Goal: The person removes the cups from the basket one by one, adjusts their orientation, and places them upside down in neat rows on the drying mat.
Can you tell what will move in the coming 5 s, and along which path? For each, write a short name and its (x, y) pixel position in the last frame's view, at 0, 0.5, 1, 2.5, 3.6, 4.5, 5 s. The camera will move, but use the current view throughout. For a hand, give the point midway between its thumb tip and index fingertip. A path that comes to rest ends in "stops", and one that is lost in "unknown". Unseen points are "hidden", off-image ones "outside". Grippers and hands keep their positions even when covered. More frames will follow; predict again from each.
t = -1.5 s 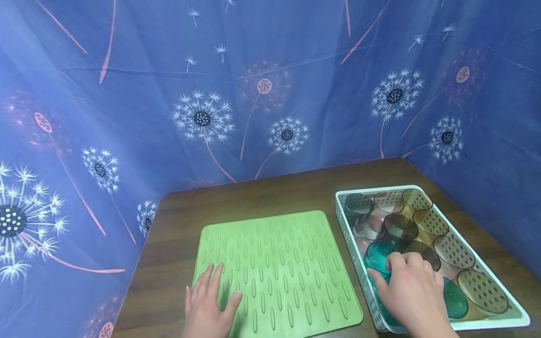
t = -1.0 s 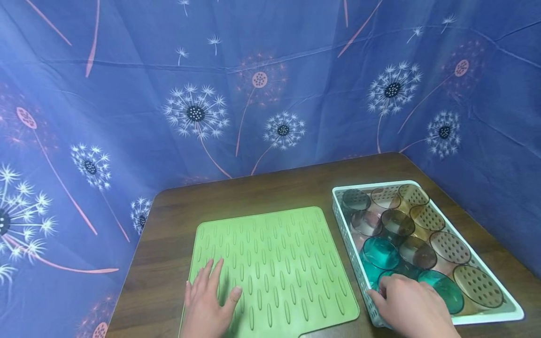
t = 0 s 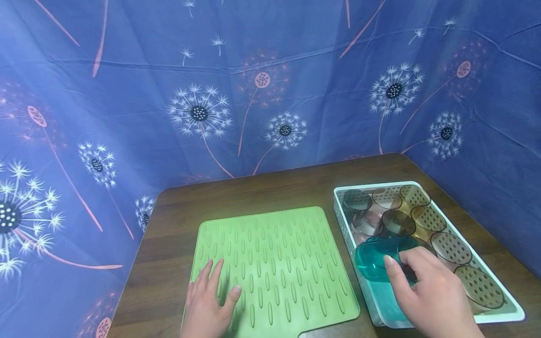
teal cup: (382, 258) (316, 271) (281, 289) (215, 227) (208, 225) stops
teal cup: (379, 256) (379, 256) (379, 256) (375, 256) (380, 258) (294, 282) (280, 270)
left hand: (230, 276) (233, 277) (270, 289) (213, 214) (241, 265) (279, 282) (276, 269)
right hand: (395, 269) (333, 272) (299, 283) (361, 257) (385, 260) (319, 277) (316, 277)

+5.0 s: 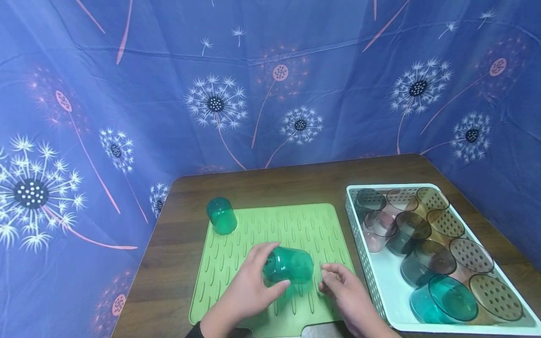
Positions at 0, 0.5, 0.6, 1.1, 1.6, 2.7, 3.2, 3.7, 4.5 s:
teal cup: (289, 266) (263, 220) (264, 217) (259, 213) stops
dark smoky gray cup: (427, 264) (427, 264) (427, 264) (427, 264) (424, 263) (412, 261) (360, 255) (314, 277) (290, 217)
left hand: (285, 264) (263, 212) (264, 209) (263, 206) (267, 212) (266, 259) (293, 271) (314, 284) (297, 215)
right hand: (324, 274) (328, 276) (328, 278) (351, 270) (417, 264) (429, 264) (378, 259) (337, 270) (353, 268)

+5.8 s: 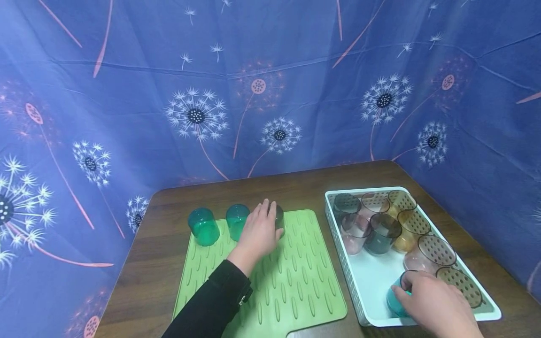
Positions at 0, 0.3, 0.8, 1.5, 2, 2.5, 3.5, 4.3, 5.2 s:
teal cup: (403, 298) (398, 289) (395, 256) (324, 274) (310, 259) (303, 219) (303, 213) (298, 218) (298, 218)
amber cup: (460, 286) (460, 286) (460, 286) (460, 286) (460, 286) (460, 286) (437, 287) (412, 260) (298, 279)
left hand: (280, 217) (282, 222) (285, 228) (328, 275) (318, 257) (313, 220) (310, 215) (300, 238) (302, 289)
right hand: (405, 294) (417, 290) (423, 264) unknown

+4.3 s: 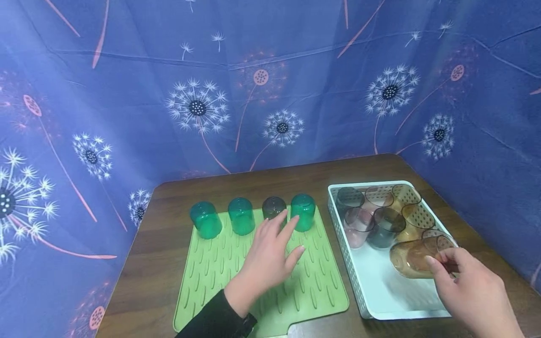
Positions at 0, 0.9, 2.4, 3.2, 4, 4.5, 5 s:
amber cup: (420, 257) (303, 277) (213, 247) (213, 247) (209, 248) stops
pale pink cup: (436, 239) (436, 239) (436, 247) (425, 252) (430, 239) (392, 230) (326, 254)
left hand: (303, 233) (305, 285) (216, 242) (223, 238) (232, 245) (245, 252) (255, 257)
right hand: (442, 265) (328, 273) (414, 246) (426, 253) (441, 241) (412, 238) (349, 254)

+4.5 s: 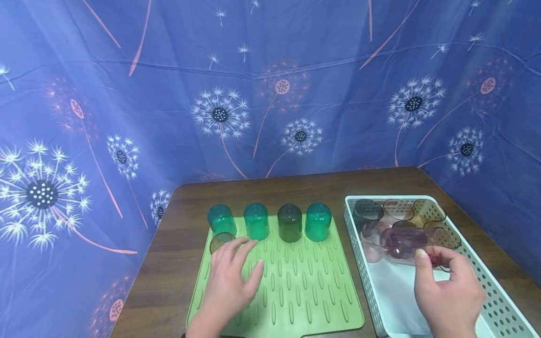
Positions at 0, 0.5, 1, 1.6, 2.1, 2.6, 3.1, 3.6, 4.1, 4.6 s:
pale pink cup: (413, 244) (342, 263) (310, 278) (301, 286) (300, 283) (282, 265) (266, 250) stops
left hand: (260, 256) (269, 262) (285, 276) (303, 295) (302, 289) (284, 267) (269, 244) stops
right hand: (434, 255) (366, 266) (336, 279) (326, 284) (323, 281) (327, 280) (330, 285) (330, 289) (341, 282) (385, 242)

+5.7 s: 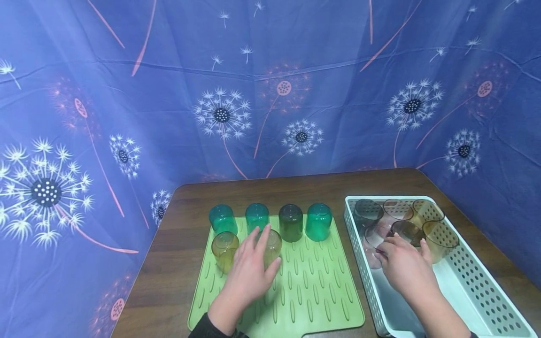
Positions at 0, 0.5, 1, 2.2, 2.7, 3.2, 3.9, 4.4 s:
pale pink cup: (377, 246) (380, 250) (386, 236) (321, 267) (314, 270) (313, 270) (308, 259) (306, 254)
right hand: (382, 257) (389, 257) (400, 244) (341, 268) (336, 270) (337, 270) (363, 256) (359, 260)

